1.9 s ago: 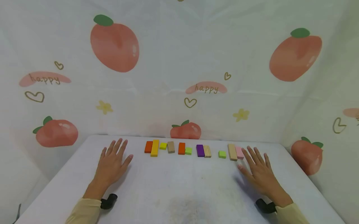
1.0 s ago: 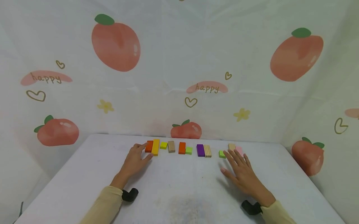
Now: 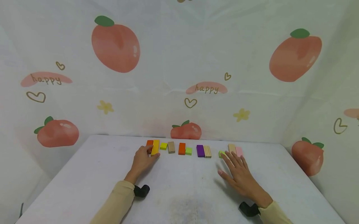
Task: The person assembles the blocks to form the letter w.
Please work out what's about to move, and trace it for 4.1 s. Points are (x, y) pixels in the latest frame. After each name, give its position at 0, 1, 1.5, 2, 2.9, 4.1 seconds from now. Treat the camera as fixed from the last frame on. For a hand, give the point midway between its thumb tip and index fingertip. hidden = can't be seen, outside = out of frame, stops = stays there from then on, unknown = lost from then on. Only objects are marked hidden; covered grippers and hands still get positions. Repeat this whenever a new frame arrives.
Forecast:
long yellow block: (155, 147) (156, 148) (155, 153) (155, 154) (160, 160) (171, 168)
left hand: (153, 152) (153, 152) (151, 157) (151, 158) (157, 166) (163, 167)
right hand: (219, 164) (218, 165) (218, 165) (217, 166) (200, 168) (177, 170)

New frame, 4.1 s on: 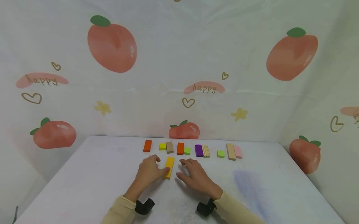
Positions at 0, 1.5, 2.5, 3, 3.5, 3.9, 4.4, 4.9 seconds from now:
long yellow block: (169, 168) (169, 165) (165, 181) (164, 180) (159, 181) stops
orange rectangular block: (148, 146) (146, 145) (147, 151) (148, 151) (147, 152) (149, 154) (150, 159) (151, 162)
left hand: (162, 168) (143, 146) (144, 153) (145, 154) (144, 154) (145, 157) (145, 163) (147, 163)
right hand: (175, 170) (166, 170) (163, 188) (161, 186) (157, 186) stops

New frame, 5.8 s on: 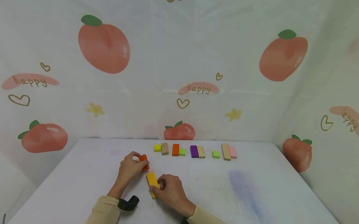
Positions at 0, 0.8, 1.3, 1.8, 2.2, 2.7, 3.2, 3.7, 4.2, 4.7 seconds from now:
left hand: (141, 161) (144, 162) (145, 166) (145, 166) (146, 166) (146, 166) (146, 166) (145, 164) (148, 163) (149, 168)

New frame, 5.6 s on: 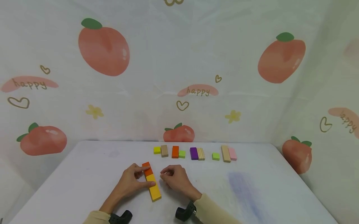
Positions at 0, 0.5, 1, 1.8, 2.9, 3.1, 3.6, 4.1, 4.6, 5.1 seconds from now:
small yellow square block: (157, 151) (157, 151) (158, 152) (159, 159) (166, 196) (166, 198) (165, 201) stops
right hand: (158, 176) (154, 154) (154, 156) (156, 161) (162, 197) (162, 198) (161, 202) (161, 202) (161, 202) (166, 190)

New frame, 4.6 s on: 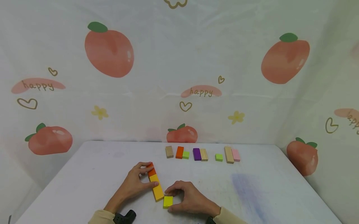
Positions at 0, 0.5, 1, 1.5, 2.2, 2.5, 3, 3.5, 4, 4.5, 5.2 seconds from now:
short plain wooden block: (169, 152) (169, 152) (169, 152) (169, 152) (169, 152) (168, 151) (170, 161) (177, 179) (179, 186) (178, 189) (179, 190)
right hand: (164, 202) (169, 190) (172, 164) (167, 154) (166, 154) (165, 153) (167, 163) (174, 180) (175, 188) (175, 191) (175, 192)

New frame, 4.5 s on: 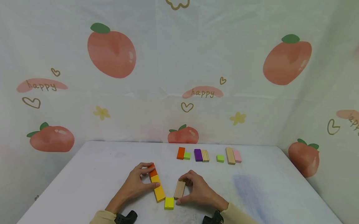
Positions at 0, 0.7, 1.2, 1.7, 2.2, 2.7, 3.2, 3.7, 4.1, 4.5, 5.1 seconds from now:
left hand: (156, 177) (156, 176) (155, 176) (156, 177) (155, 177) (163, 179) (179, 192) (179, 197) stops
right hand: (176, 192) (176, 192) (176, 193) (177, 191) (178, 188) (181, 179) (190, 169) (191, 169) (188, 164) (180, 154) (178, 155)

